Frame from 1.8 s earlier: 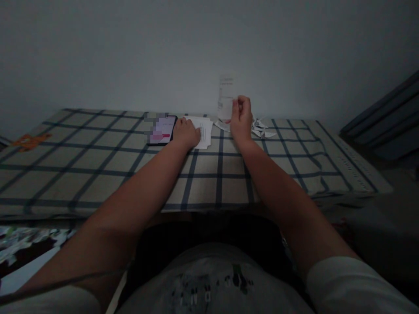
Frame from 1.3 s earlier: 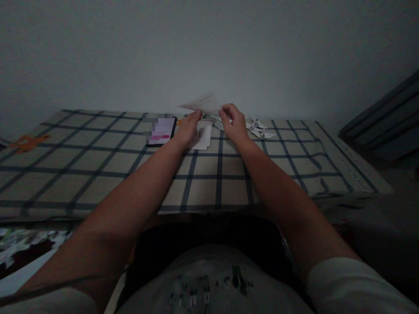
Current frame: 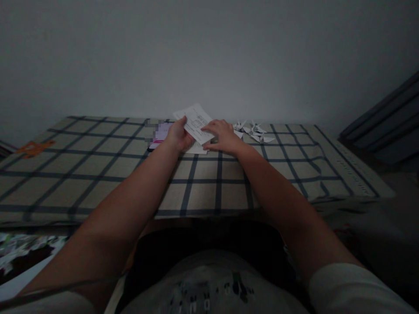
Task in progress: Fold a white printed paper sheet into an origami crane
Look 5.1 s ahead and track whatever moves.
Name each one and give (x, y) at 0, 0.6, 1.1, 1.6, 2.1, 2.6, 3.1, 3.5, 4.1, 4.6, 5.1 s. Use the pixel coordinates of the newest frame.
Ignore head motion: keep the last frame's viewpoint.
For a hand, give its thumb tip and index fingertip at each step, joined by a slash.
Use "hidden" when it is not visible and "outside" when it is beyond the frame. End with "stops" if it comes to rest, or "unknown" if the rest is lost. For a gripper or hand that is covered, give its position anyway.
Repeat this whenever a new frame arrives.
white printed paper sheet: (196, 122) (205, 118) (202, 116) (203, 119) stops
left hand: (188, 116)/(200, 115) (189, 107)/(203, 114) (202, 122)/(199, 115) (203, 123)/(200, 119) (203, 124)/(203, 120) (205, 121)/(206, 123) (206, 128)/(207, 123) stops
right hand: (205, 149)/(201, 131) (211, 123)/(212, 125) (213, 122)/(216, 125) (213, 123)/(214, 126) (214, 122)/(214, 128) (213, 124)/(215, 127) (214, 123)/(213, 127) (213, 124)/(213, 126) stops

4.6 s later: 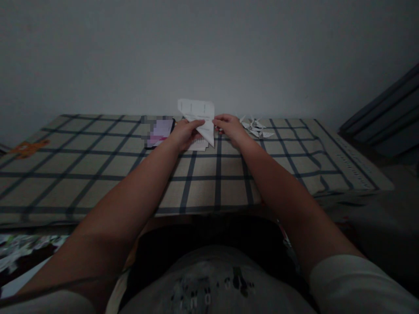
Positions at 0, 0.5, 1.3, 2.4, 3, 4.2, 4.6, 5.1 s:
left hand: (205, 123)/(205, 119) (205, 123)/(203, 118) (205, 124)/(205, 118) (200, 114)/(198, 119) (196, 110)/(194, 116) (203, 114)/(202, 120) (205, 121)/(204, 121) (206, 120)/(203, 121)
right hand: (212, 121)/(212, 122) (211, 122)/(212, 123) (212, 118)/(211, 121) (216, 117)/(215, 119) (216, 116)/(216, 119) (216, 116)/(216, 119) (215, 111)/(214, 118) (211, 121)/(212, 125)

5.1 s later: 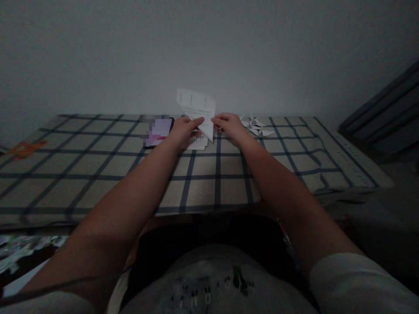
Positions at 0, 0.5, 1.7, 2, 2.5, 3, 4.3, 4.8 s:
white printed paper sheet: (199, 110) (198, 106) (201, 101) (202, 98) (202, 97) stops
left hand: (205, 119)/(202, 120) (205, 121)/(200, 126) (207, 123)/(204, 128) (207, 126)/(202, 132) (210, 127)/(208, 132) stops

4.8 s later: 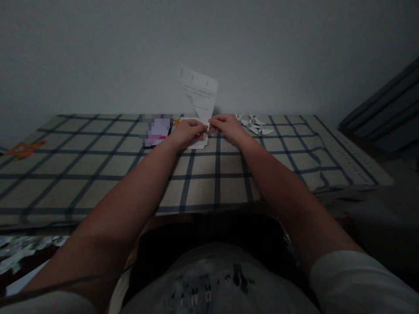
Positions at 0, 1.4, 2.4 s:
white printed paper sheet: (200, 92) (191, 103) (199, 113)
left hand: (208, 127)/(205, 130) (202, 115)/(199, 118) (205, 119)/(203, 116)

